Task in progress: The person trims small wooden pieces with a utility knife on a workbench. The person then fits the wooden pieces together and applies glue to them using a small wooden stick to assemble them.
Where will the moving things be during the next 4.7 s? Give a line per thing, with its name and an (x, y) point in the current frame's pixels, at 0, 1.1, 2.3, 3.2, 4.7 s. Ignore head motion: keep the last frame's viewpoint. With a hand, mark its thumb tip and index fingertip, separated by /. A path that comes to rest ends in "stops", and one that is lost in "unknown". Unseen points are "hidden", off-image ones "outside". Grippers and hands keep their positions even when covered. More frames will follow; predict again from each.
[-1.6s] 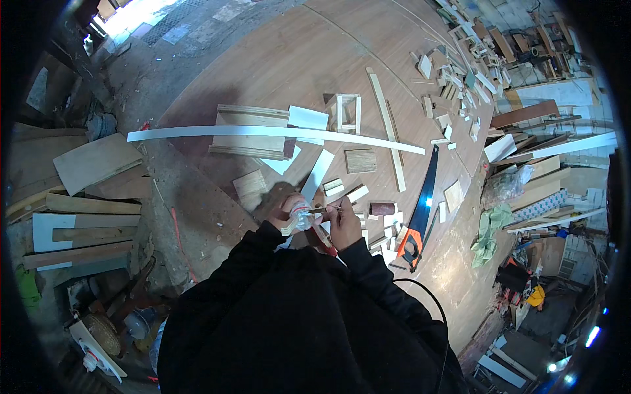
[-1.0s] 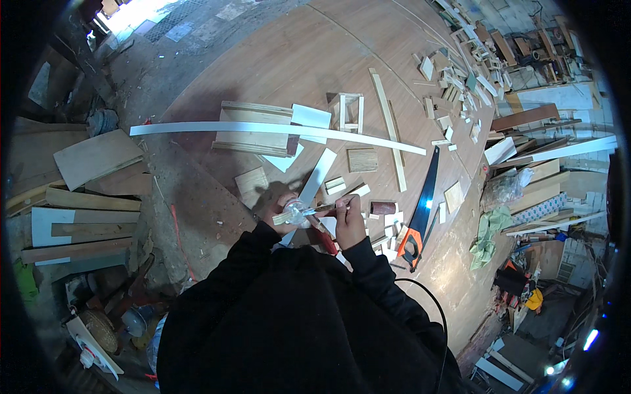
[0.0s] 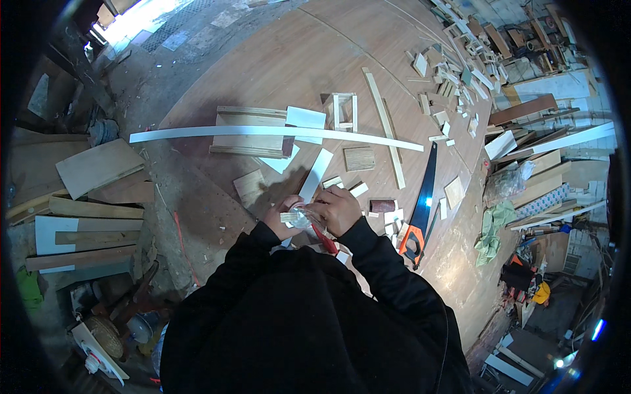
small clear plastic glue jar: (298, 214) (299, 208) (280, 205) stops
flat wooden glue applicator stick: (314, 207) (320, 202) (331, 201) (386, 259) (424, 278)
small pale wooden block: hidden hidden hidden (387, 267) (398, 283)
left hand: (306, 224)/(302, 201) (304, 220)/(301, 195) (287, 211)/(280, 193) (283, 237)/(276, 225) (395, 287)/(399, 274)
right hand: (316, 212)/(311, 206) (327, 209)/(322, 202) (351, 204)/(343, 201) (400, 258)/(395, 255) (430, 284)/(431, 277)

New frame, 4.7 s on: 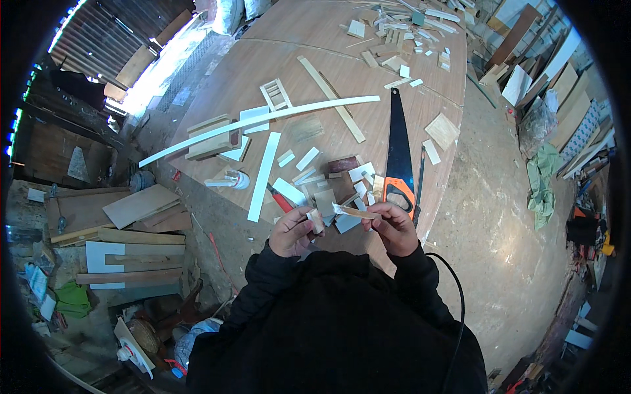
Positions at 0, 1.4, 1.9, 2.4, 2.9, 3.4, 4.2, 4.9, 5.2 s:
flat wooden glue applicator stick: (357, 213) (366, 205) (358, 210) (352, 213) (349, 214) (371, 203) (376, 202) (378, 205) (382, 215)
small pale wooden block: (315, 221) (266, 213) (263, 222) (260, 230) (259, 223) (257, 225) (250, 222) (264, 232) (272, 232)
left hand: (308, 223)/(318, 211) (259, 216)/(265, 210) (255, 226)/(260, 219) (251, 232)/(262, 225) (263, 224)/(270, 222) (245, 223)/(261, 223) (245, 226)/(250, 217) (254, 235)/(260, 227) (265, 238)/(271, 232)
right hand: (374, 222)/(368, 210) (384, 216)/(376, 205) (375, 220)/(367, 209) (372, 221)/(363, 211) (367, 222)/(358, 211) (389, 217)/(381, 204) (395, 217)/(388, 205) (396, 219)/(388, 208) (398, 227)/(391, 214)

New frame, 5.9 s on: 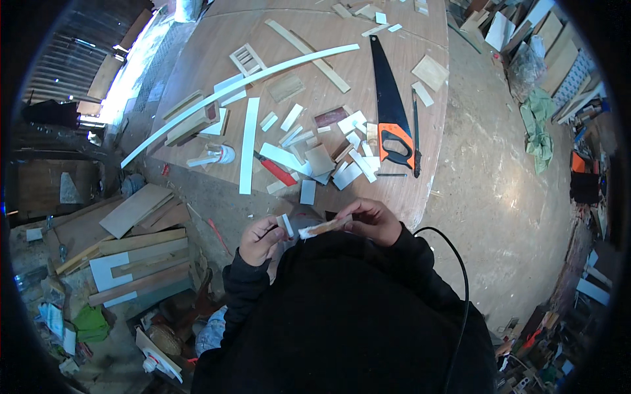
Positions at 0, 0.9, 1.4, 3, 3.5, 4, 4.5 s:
flat wooden glue applicator stick: (323, 228) (394, 170) (307, 187) (322, 158) (315, 159) stops
small pale wooden block: (286, 226) (229, 181) (269, 181) (263, 148) (270, 148) stops
left hand: (279, 231)/(287, 227) (219, 187)/(230, 190) (258, 179)/(273, 183) (254, 150)/(257, 148) (252, 152)/(272, 139) (255, 150)/(280, 140) (260, 152)/(277, 140)
right hand: (348, 226)/(340, 217) (407, 184)/(406, 170) (327, 190)/(322, 176) (342, 163)/(337, 150) (338, 163)/(332, 149) stops

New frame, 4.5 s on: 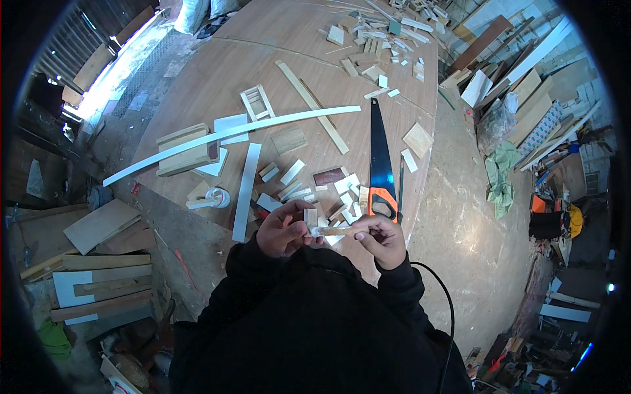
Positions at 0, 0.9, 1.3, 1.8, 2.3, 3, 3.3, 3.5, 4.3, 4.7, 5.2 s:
flat wooden glue applicator stick: (338, 231) (340, 225) (338, 226) (340, 220) (336, 232) (340, 225) (340, 212) (335, 223) (335, 212) (331, 221) (336, 214)
left hand: (303, 225)/(314, 213) (303, 227)/(312, 214) (298, 226)/(314, 214) (294, 224)/(313, 215) (299, 225)/(312, 215) (293, 227)/(310, 215) (293, 227)/(309, 218) (292, 227)/(309, 217) (291, 225)/(308, 212) stops
right hand: (359, 235)/(356, 226) (359, 233)/(355, 223) (358, 235)/(355, 225) (360, 229)/(357, 218) (359, 233)/(354, 222) (361, 224)/(358, 214) (363, 221)/(359, 210) (358, 227)/(354, 217) (357, 221)/(353, 209) (360, 220)/(347, 214) (360, 216)/(348, 209)

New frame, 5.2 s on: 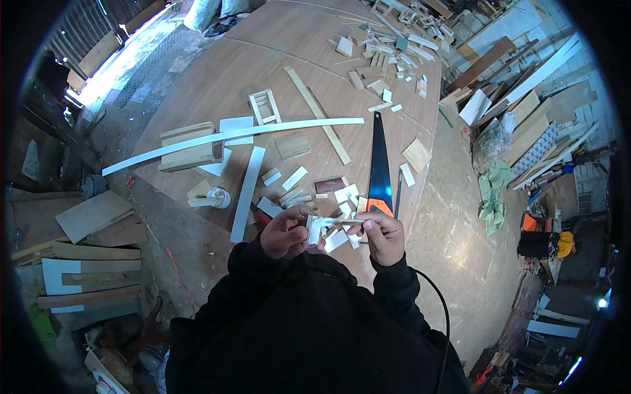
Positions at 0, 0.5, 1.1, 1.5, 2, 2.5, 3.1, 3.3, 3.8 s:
flat wooden glue applicator stick: (342, 222) (343, 215) (336, 231) (337, 230) (358, 203) stops
small pale wooden block: (314, 230) (313, 229) (313, 226) (314, 225) (298, 209) (259, 202) (247, 211) (250, 209) hidden
left hand: (298, 234)/(312, 219) (298, 232)/(316, 215) (297, 230)/(315, 217) (298, 230)/(316, 216) (288, 210)/(302, 204) (254, 201)/(256, 201) (241, 196)/(243, 199) (245, 192)/(247, 197) (246, 196)/(248, 204)
right hand: (365, 225)/(354, 217) (370, 219)/(360, 211) (362, 228)/(351, 223) (364, 227)/(352, 221) (378, 212)/(367, 203) stops

